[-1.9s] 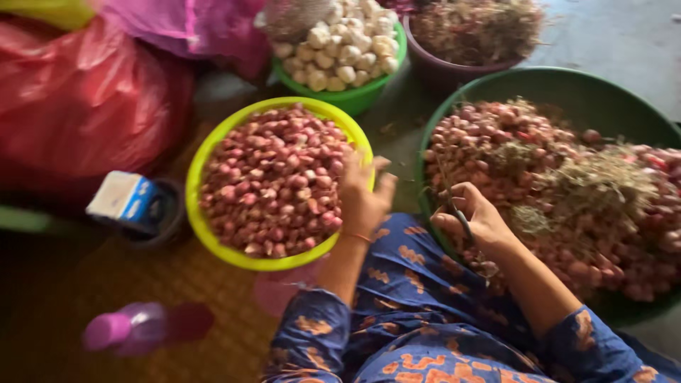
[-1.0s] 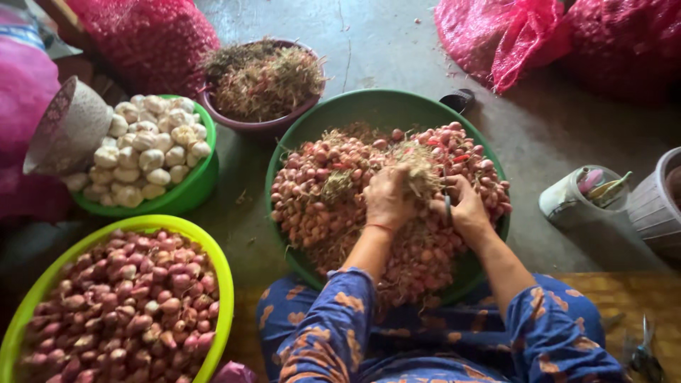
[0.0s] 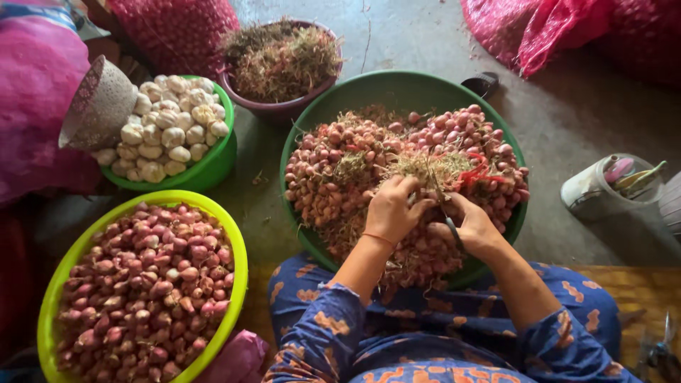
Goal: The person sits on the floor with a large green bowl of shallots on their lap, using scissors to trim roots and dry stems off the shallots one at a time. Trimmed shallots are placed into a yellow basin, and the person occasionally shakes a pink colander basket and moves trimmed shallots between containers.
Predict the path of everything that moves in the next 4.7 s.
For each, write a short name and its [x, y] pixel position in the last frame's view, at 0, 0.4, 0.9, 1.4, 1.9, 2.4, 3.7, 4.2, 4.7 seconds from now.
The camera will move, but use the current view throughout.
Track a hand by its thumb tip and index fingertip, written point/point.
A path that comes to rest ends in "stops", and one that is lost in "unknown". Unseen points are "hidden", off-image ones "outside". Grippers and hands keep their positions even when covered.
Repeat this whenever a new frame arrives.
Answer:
dark-handled scissors: [445, 211] [469, 245] [447, 228] [461, 227] [460, 221] [462, 220] [486, 246] [453, 232] [482, 248]
bunch of shallots with dry stems: [428, 189] [431, 192] [434, 183] [433, 185] [443, 181] [436, 187] [437, 191] [438, 192] [433, 196]
left hand: [428, 202]/[416, 190] [406, 198]/[402, 198] [400, 193]/[400, 193] [394, 197]/[403, 195] [427, 198]/[416, 187] [395, 198]/[400, 191] [421, 213]/[414, 210] [423, 213]/[413, 218] [393, 211]/[395, 215]
right hand: [431, 230]/[430, 202] [453, 259]/[458, 242] [438, 245]/[439, 235] [444, 235]/[453, 224] [454, 237]/[457, 228] [448, 229]/[438, 211] [471, 259]/[477, 246] [438, 243]/[436, 225] [466, 261]/[474, 246]

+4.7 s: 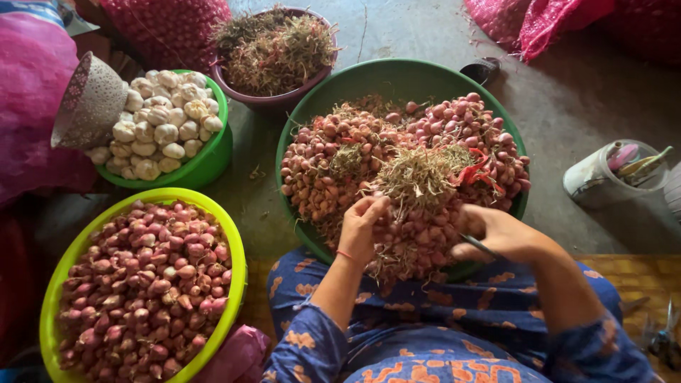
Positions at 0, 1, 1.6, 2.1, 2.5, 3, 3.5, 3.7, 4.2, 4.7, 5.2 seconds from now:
dark-handled scissors: [471, 242] [428, 240] [313, 246] [483, 234] [462, 248] [458, 238] [458, 247] [471, 246] [445, 246] [445, 231] [434, 222]
left hand: [382, 204]/[384, 208] [397, 235]/[398, 230] [177, 259]/[155, 244] [405, 203]/[400, 199] [399, 206]/[392, 201] [396, 215]/[394, 212] [405, 228]/[395, 216] [415, 230]/[399, 218] [406, 230]/[400, 226] [380, 196]/[371, 186] [384, 197]/[384, 198]
right hand: [455, 254]/[463, 239] [413, 252]/[411, 228] [303, 266]/[294, 237] [464, 245]/[471, 225] [443, 258]/[446, 221] [443, 246]/[441, 221] [443, 260]/[447, 233] [453, 257]/[460, 215] [438, 263]/[441, 242] [426, 242]/[432, 226] [418, 234]/[423, 226]

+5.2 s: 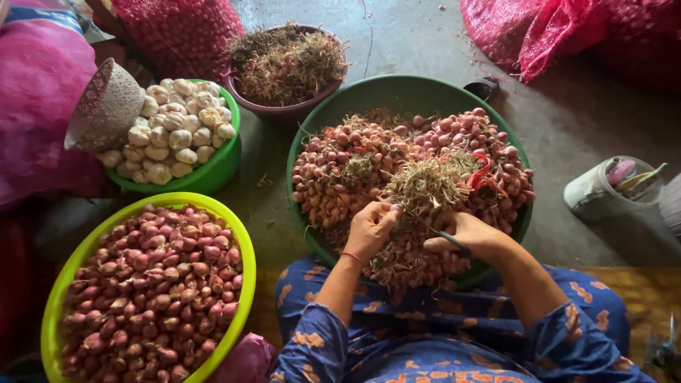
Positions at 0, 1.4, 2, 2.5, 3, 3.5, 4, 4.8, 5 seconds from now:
dark-handled scissors: [445, 236] [441, 241] [484, 250] [456, 246] [480, 253] [450, 254] [474, 248] [458, 240] [441, 242]
left hand: [396, 211]/[396, 213] [402, 224]/[399, 226] [429, 224]/[417, 218] [413, 226]/[410, 224] [406, 230]/[405, 227] [422, 240]/[420, 237] [399, 225]/[400, 224] [418, 237]/[421, 236] [421, 242]/[420, 250]
right hand: [429, 248]/[433, 241] [422, 250]/[426, 242] [467, 261]/[471, 244] [438, 257]/[440, 232] [477, 277]/[489, 255] [440, 264]/[435, 227] [467, 267]/[479, 246] [440, 251]/[445, 224] [429, 252]/[432, 222]

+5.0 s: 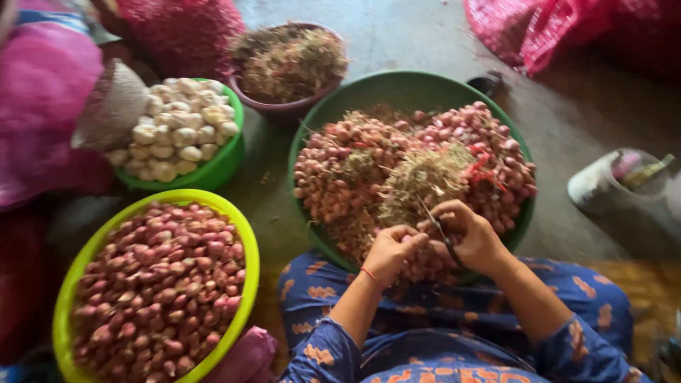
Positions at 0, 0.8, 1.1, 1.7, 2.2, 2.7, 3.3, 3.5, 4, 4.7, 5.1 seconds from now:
dark-handled scissors: [443, 234] [315, 213] [280, 219] [436, 167] [471, 169] [460, 254] [465, 242] [479, 244] [460, 236] [461, 259] [429, 246]
handful of trimmed shallots: hidden hidden hidden hidden hidden [399, 220] [401, 225] [398, 225] [392, 225] [384, 224] [392, 234]
left hand: [423, 235]/[422, 243] [292, 217]/[298, 217] [190, 245]/[160, 235] [383, 186]/[393, 171] [415, 207]/[409, 195] [405, 223]/[392, 217] [406, 218]/[399, 215] [420, 212]/[411, 208] [414, 217]/[411, 212] [391, 225]/[383, 223] [393, 232]/[394, 230]
right hand: [431, 244]/[434, 214] [304, 225]/[301, 200] [279, 242]/[271, 214] [426, 183]/[443, 144] [460, 164]/[464, 145] [452, 271]/[456, 249] [450, 252]/[447, 225] [465, 254]/[465, 224] [442, 245]/[442, 227] [448, 272]/[444, 235] [414, 258]/[423, 244]

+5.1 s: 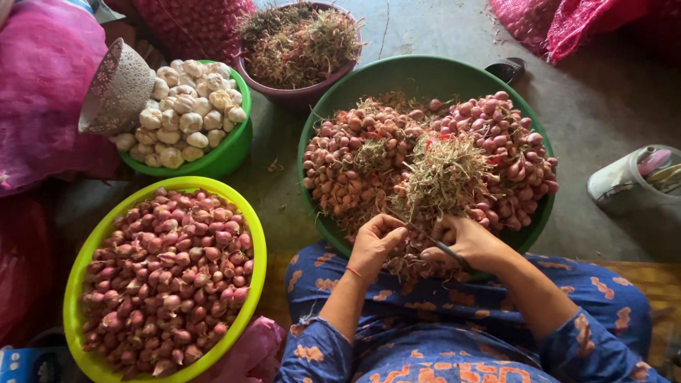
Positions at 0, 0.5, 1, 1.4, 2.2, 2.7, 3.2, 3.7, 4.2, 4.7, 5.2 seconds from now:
dark-handled scissors: [441, 246] [443, 252] [473, 261] [450, 252] [481, 234] [483, 245] [454, 238] [454, 236] [461, 243] [429, 231] [448, 253]
bunch of shallots with dry stems: [445, 190] [444, 191] [446, 189] [445, 187] [461, 181] [455, 183] stops
handful of trimmed shallots: [402, 232] [404, 236] [401, 228] [391, 237] hidden hidden [401, 215] [397, 216] [395, 196] [390, 210] [383, 217]
left hand: [404, 229]/[404, 227] [400, 230]/[396, 229] [409, 226]/[401, 223] [407, 235]/[402, 234] [427, 203]/[427, 185] [423, 199]/[419, 189] [421, 219]/[412, 219] [417, 216]/[408, 215] [405, 199]/[398, 190] [408, 214]/[402, 206] [403, 218]/[392, 215]
right hand: [424, 257]/[434, 243] [429, 263]/[440, 251] [454, 272]/[451, 230] [433, 260]/[448, 248] [464, 239]/[466, 213] [465, 252]/[460, 225] [442, 250]/[454, 237] [441, 246]/[454, 235] [446, 252]/[454, 229] [429, 252]/[445, 230] [437, 266]/[451, 232]

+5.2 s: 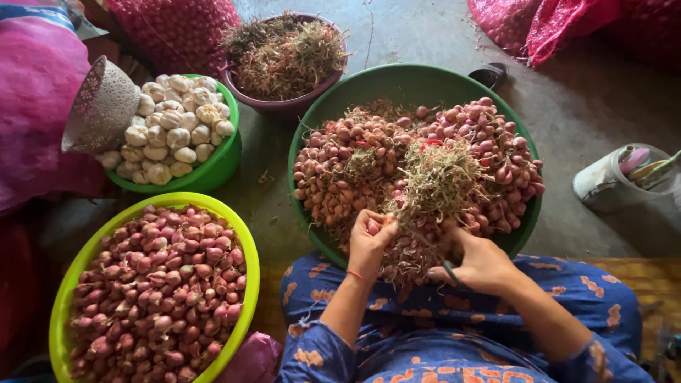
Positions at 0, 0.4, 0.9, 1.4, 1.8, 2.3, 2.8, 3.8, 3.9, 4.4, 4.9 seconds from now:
dark-handled scissors: [442, 260] [434, 253] [290, 253] [455, 162] [507, 133] [508, 208] [460, 237] [503, 254] [507, 252] [456, 239] [466, 256]
bunch of shallots with dry stems: [441, 191] [434, 189] [434, 189] [426, 190] [447, 169] [436, 193] [434, 192] [444, 190] stops
handful of trimmed shallots: [376, 226] [380, 237] [205, 263] hidden hidden hidden hidden hidden hidden hidden hidden
left hand: [395, 225]/[385, 224] [402, 238]/[391, 232] [221, 258]/[196, 250] [359, 220]/[350, 203] [408, 198]/[403, 176] [412, 209]/[404, 203] [412, 220]/[405, 220] [436, 221]/[423, 210] [434, 215]/[424, 211] [429, 224]/[417, 224] [431, 233]/[423, 228]
right hand: [431, 273]/[444, 238] [424, 261]/[436, 247] [288, 281]/[278, 246] [434, 174]/[458, 140] [489, 146]/[477, 131] [485, 213]/[495, 194] [449, 250]/[458, 240] [489, 265]/[493, 251] [495, 265]/[499, 252] [451, 254]/[450, 233] [458, 273]/[470, 254]

